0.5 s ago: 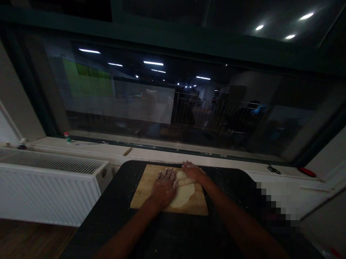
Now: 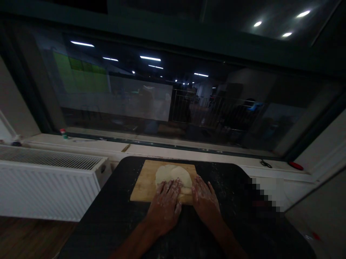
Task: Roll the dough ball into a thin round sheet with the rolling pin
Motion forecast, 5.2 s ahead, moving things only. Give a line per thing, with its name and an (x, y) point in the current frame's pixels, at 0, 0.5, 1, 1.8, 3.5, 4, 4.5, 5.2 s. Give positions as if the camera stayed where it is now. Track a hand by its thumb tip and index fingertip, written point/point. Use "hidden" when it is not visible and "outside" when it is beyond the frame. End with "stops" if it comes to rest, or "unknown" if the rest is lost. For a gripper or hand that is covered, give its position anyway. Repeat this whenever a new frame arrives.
wooden rolling pin: (183, 191) (179, 175) (177, 172) (190, 173) (208, 173) (208, 172) (206, 171) (181, 184)
flat round dough sheet: (174, 181) (175, 183) (174, 181) (175, 178) (183, 173) (120, 170) (166, 184) (173, 184)
wooden cutting board: (165, 182) (165, 182) (165, 182) (168, 180) (167, 193) (167, 193) (167, 193) (173, 189)
left hand: (179, 199)/(183, 183) (175, 168)/(175, 163) (171, 165)/(173, 159) (167, 159)/(166, 156) (193, 155)/(192, 151) (145, 156)/(148, 160) (150, 153)/(154, 148) (159, 174)/(163, 165)
right hand: (194, 187)/(193, 177) (181, 157)/(182, 159) (183, 161)/(183, 158) (200, 184)/(197, 178) (213, 179)/(205, 180) (213, 179)/(204, 181) (210, 180)/(203, 181) (192, 184)/(189, 177)

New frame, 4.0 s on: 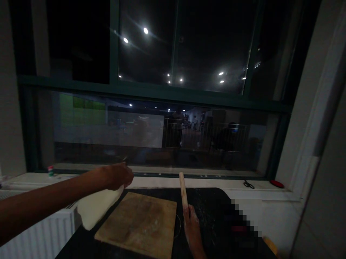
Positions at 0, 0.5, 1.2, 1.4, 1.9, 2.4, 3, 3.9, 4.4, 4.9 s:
wooden rolling pin: (184, 199) (183, 198) (159, 215) (158, 215) (161, 220) (159, 217) (162, 229) (164, 216) (163, 215) (157, 208)
flat round dough sheet: (99, 204) (144, 217) (150, 215) (153, 216) (151, 215) (154, 218) (150, 213) (152, 217) (152, 215) (155, 217)
wooden cutting board: (140, 223) (140, 223) (149, 221) stops
left hand: (123, 186)/(126, 190) (131, 184)/(136, 179) (137, 205)/(142, 196) (150, 209)/(153, 199) (153, 219)/(157, 206) (152, 212)/(154, 202) (153, 233)/(158, 215) (156, 219)/(156, 206) (158, 221)/(159, 208) (151, 212)/(150, 202)
right hand: (187, 206)/(183, 209) (186, 207)/(182, 210) (170, 214)/(169, 207) (167, 201)/(166, 202) (172, 211)/(169, 203) (165, 201)/(164, 197) (172, 222)/(172, 214) (166, 200)/(163, 194) (169, 199)/(168, 198) unknown

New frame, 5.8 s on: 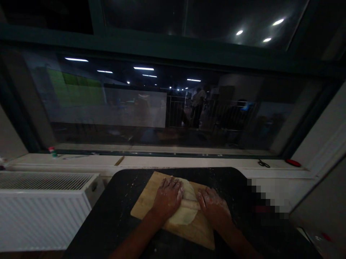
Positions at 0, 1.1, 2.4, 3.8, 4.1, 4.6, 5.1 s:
wooden rolling pin: (188, 204) (194, 184) (190, 181) (187, 187) (193, 195) (190, 192) (189, 191)
flat round dough sheet: (181, 202) (184, 197) (184, 195) stops
wooden cutting board: (175, 207) (179, 196) stops
left hand: (181, 190)/(183, 183) (187, 171)/(189, 168) (181, 172)/(182, 167) (181, 183)/(180, 174) (185, 194)/(187, 182) (186, 193)/(186, 182) (184, 188)/(184, 179)
right hand: (200, 195)/(199, 192) (204, 181)/(204, 177) (196, 172)/(195, 172) (187, 172)/(185, 167) (201, 190)/(200, 183) (192, 177)/(190, 172) (191, 176)/(191, 169)

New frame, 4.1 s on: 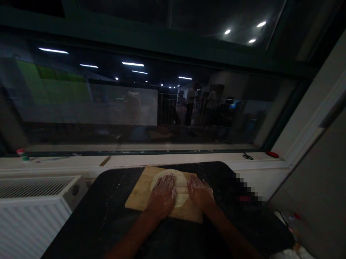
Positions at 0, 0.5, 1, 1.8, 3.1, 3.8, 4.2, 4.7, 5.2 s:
wooden rolling pin: (181, 190) (178, 188) (178, 186) (181, 201) (182, 175) (175, 180) (177, 173) (173, 187) (174, 182)
flat round dough sheet: (171, 188) (172, 189) (173, 189) (172, 188) (173, 195) (170, 200) stops
wooden cutting board: (166, 193) (166, 193) (166, 193) (169, 193) (172, 201) (169, 207) stops
left hand: (173, 190)/(175, 178) (174, 188)/(175, 179) (172, 184)/(173, 175) (143, 192)/(148, 181) (179, 168)/(179, 161) (168, 172)/(172, 168) (173, 164)/(171, 160) (166, 174)/(167, 169) (166, 170)/(166, 163)
right hand: (189, 185)/(189, 178) (181, 173)/(180, 168) (180, 172)/(180, 165) (193, 212)/(191, 202) (188, 172)/(187, 170) (181, 180)/(183, 173) (184, 167)/(186, 169) (181, 177)/(181, 173) unknown

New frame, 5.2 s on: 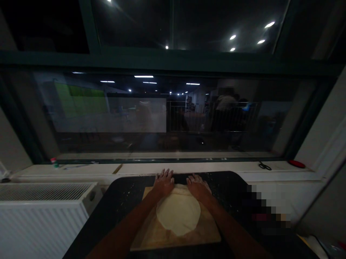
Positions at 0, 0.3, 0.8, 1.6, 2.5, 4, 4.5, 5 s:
wooden rolling pin: (181, 191) (179, 207) (180, 194) (178, 200) (221, 191) hidden hidden hidden
flat round dough sheet: (178, 210) (177, 209) (179, 211) (178, 211) (179, 211) (174, 198) (188, 186) (175, 206)
left hand: (173, 179)/(173, 172) (168, 212)/(173, 195) (172, 186)/(174, 179) (169, 192)/(172, 181) (182, 213)/(196, 205) (174, 167)/(173, 167) (177, 169)/(182, 166) outside

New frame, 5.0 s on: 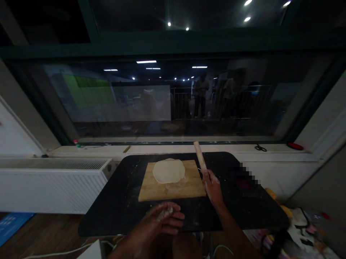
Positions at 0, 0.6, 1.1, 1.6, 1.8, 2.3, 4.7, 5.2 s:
wooden rolling pin: hidden (174, 174) (178, 184) (175, 175) (177, 175) (187, 187) (213, 162) (176, 173)
left hand: (171, 209)/(178, 210) (164, 170)/(166, 161) (170, 193)/(174, 183) (170, 171)/(170, 164) (170, 171)/(170, 164) (182, 193)/(182, 179) (161, 160)/(160, 159) (167, 170)/(169, 164)

